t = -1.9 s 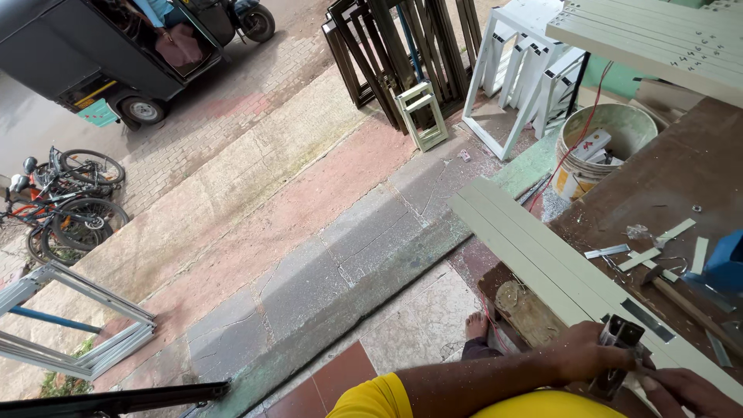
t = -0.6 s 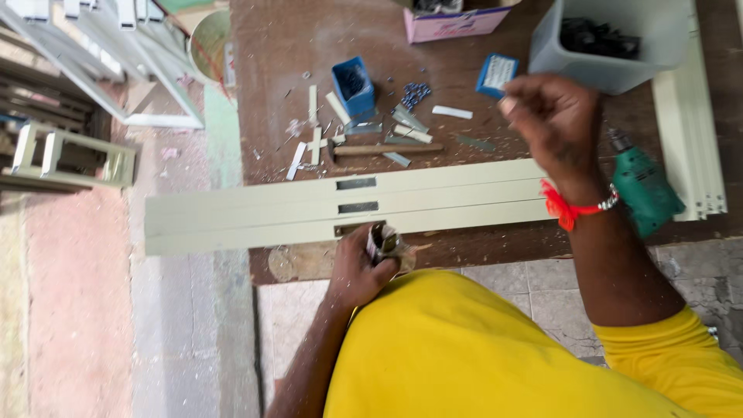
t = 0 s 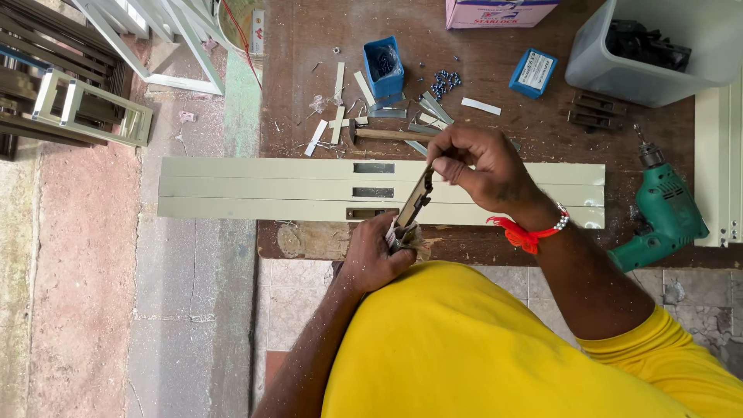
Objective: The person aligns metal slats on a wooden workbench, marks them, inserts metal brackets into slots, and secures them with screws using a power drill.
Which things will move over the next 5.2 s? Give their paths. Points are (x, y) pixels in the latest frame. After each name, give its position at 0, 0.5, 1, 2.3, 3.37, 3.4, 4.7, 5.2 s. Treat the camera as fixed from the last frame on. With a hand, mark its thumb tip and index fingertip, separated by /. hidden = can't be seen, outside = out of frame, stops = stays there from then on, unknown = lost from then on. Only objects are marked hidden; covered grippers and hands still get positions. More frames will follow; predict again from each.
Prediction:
bronze metal latch bracket: (414, 201) (426, 174) (382, 180) (387, 163) (379, 167) stops
bronze metal latch bracket: hidden (388, 222) (347, 228) (347, 228) (374, 192) stops
clear plastic wrapper: (403, 237) (392, 225) (351, 230) (352, 230) (394, 239) (397, 237) (349, 187) hidden
left hand: (408, 255)/(403, 240) (400, 240)/(398, 228) (361, 237)/(362, 241) (362, 233)/(364, 235) (392, 236)/(383, 231) (394, 236)/(386, 234) (344, 215)/(330, 229) (166, 123)/(184, 120)
right hand: (436, 165)/(433, 163) (472, 167)/(464, 165) (405, 175)/(401, 173) (416, 161)/(406, 150) (387, 209)/(381, 209) (390, 205)/(383, 205) outside (599, 129)/(614, 114)

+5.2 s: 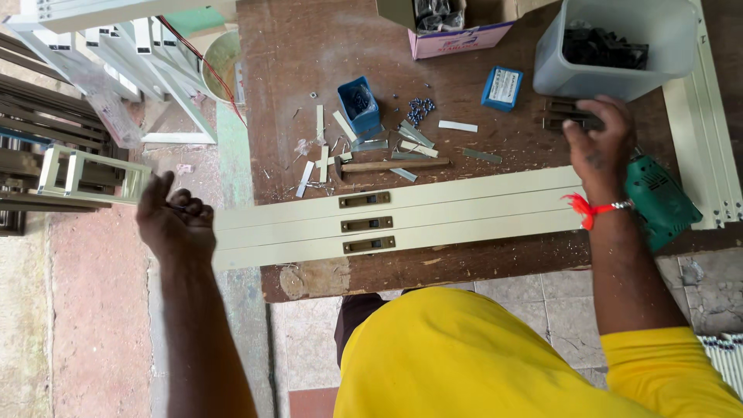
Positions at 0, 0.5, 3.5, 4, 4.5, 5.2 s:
green power drill: (657, 197) (647, 201) hidden hidden hidden (416, 223)
bronze metal latch bracket: (365, 200) (365, 200) (365, 200) (365, 200) (365, 200) (382, 172)
left hand: (156, 179)/(173, 172) (318, 240)/(320, 230) unknown
right hand: (570, 129)/(582, 114) (602, 208)/(648, 202) unknown

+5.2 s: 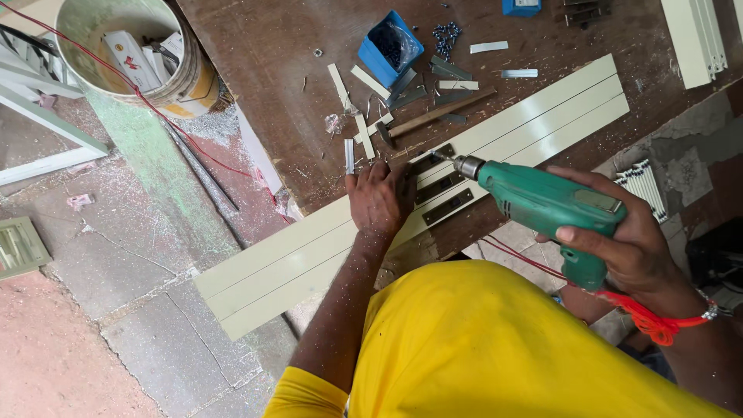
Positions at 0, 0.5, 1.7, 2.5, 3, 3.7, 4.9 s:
green power drill: (548, 204) (492, 198) (456, 166) (459, 173) (542, 190) (525, 218) (528, 222)
bronze metal latch bracket: (431, 159) (430, 159) (427, 158) (419, 168) (432, 164) stops
left hand: (411, 180)/(404, 162) (410, 180)/(403, 169) (410, 177)/(404, 172) (407, 182)/(402, 176) (390, 164)/(390, 150) (399, 161)/(406, 161) (391, 157)/(404, 166)
right hand: (567, 232)/(556, 171) (503, 230)/(492, 178) (491, 197)/(443, 142) (478, 210)/(443, 150) (549, 226)/(544, 161) (539, 255)/(533, 191) (541, 269)/(534, 198)

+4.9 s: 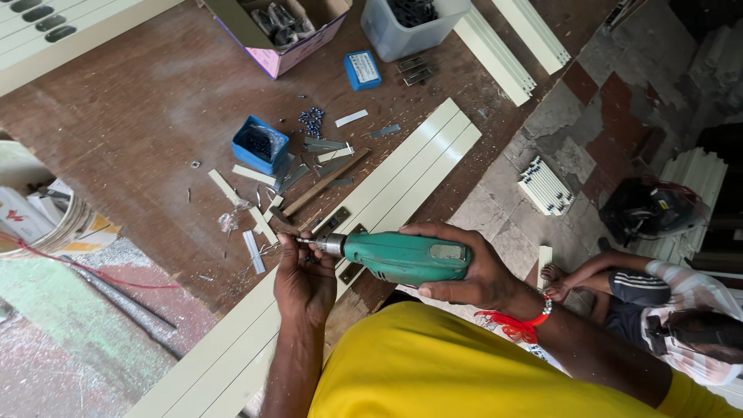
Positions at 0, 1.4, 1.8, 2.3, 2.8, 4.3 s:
green power drill: (403, 257) (410, 217) (406, 213) (388, 201) (378, 182) (434, 294)
left hand: (281, 236)/(297, 240) (343, 219)/(331, 211) (346, 221)/(334, 213) (342, 223)/(334, 217) (345, 224)/(334, 216) (315, 280)/(319, 274)
right hand: (426, 294)/(402, 233) (420, 243)/(409, 199) (417, 239)/(406, 194) (422, 225)/(378, 185) (398, 207)/(364, 169) (453, 325)/(436, 269)

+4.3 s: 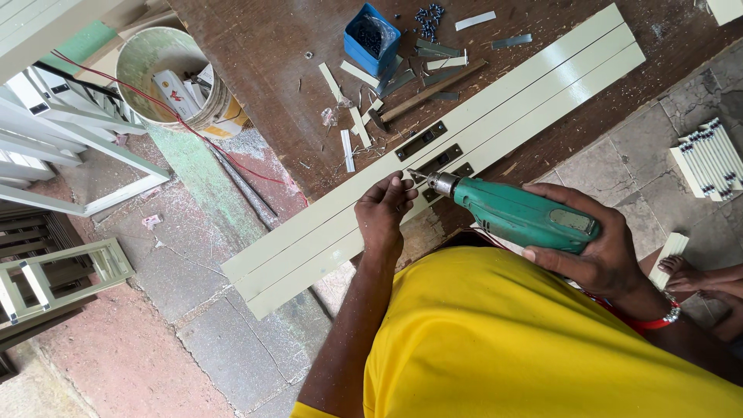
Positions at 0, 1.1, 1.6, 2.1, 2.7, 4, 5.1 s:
green power drill: (520, 216) (527, 216) (548, 196) (498, 200) (477, 172) (481, 166) (536, 223)
bronze metal latch bracket: (440, 160) (440, 160) (436, 164) (441, 160) (439, 157) (424, 168) (450, 159)
left hand: (396, 181)/(401, 177) (393, 168)/(406, 171) (424, 177)/(414, 169) (424, 182)/(413, 176) (422, 182)/(413, 174) (408, 174)/(405, 169) (399, 178)/(409, 177)
right hand: (532, 252)/(531, 190) (539, 255)/(534, 193) (555, 226)/(560, 169) (506, 233)/(504, 175) (503, 193)/(469, 144) (503, 211)/(473, 152) (549, 261)/(544, 199)

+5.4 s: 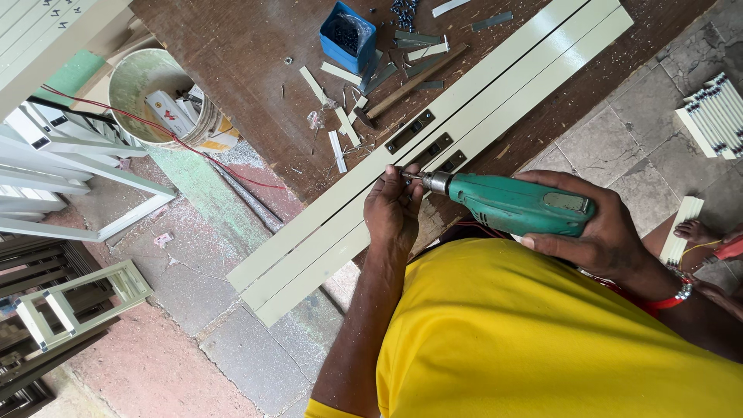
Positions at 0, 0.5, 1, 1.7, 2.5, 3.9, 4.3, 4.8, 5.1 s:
green power drill: (517, 204) (540, 189) (561, 161) (523, 157) (494, 136) (561, 180) (527, 216) (522, 218) (531, 215)
left hand: (386, 169)/(398, 170) (415, 156)/(425, 150) (436, 154)/(432, 143) (438, 152)/(434, 144) (440, 155)/(434, 144) (391, 155)/(390, 142) (384, 164)/(400, 170) (388, 166)/(403, 172) (394, 172)/(415, 169)
right hand: (531, 243)/(522, 182) (549, 231)/(544, 168) (566, 191)/(573, 134) (530, 190)/(530, 130) (531, 162)/(487, 115) (565, 215)/(569, 155) (542, 254)/(535, 190) (534, 256)/(527, 193) (541, 254)/(535, 192)

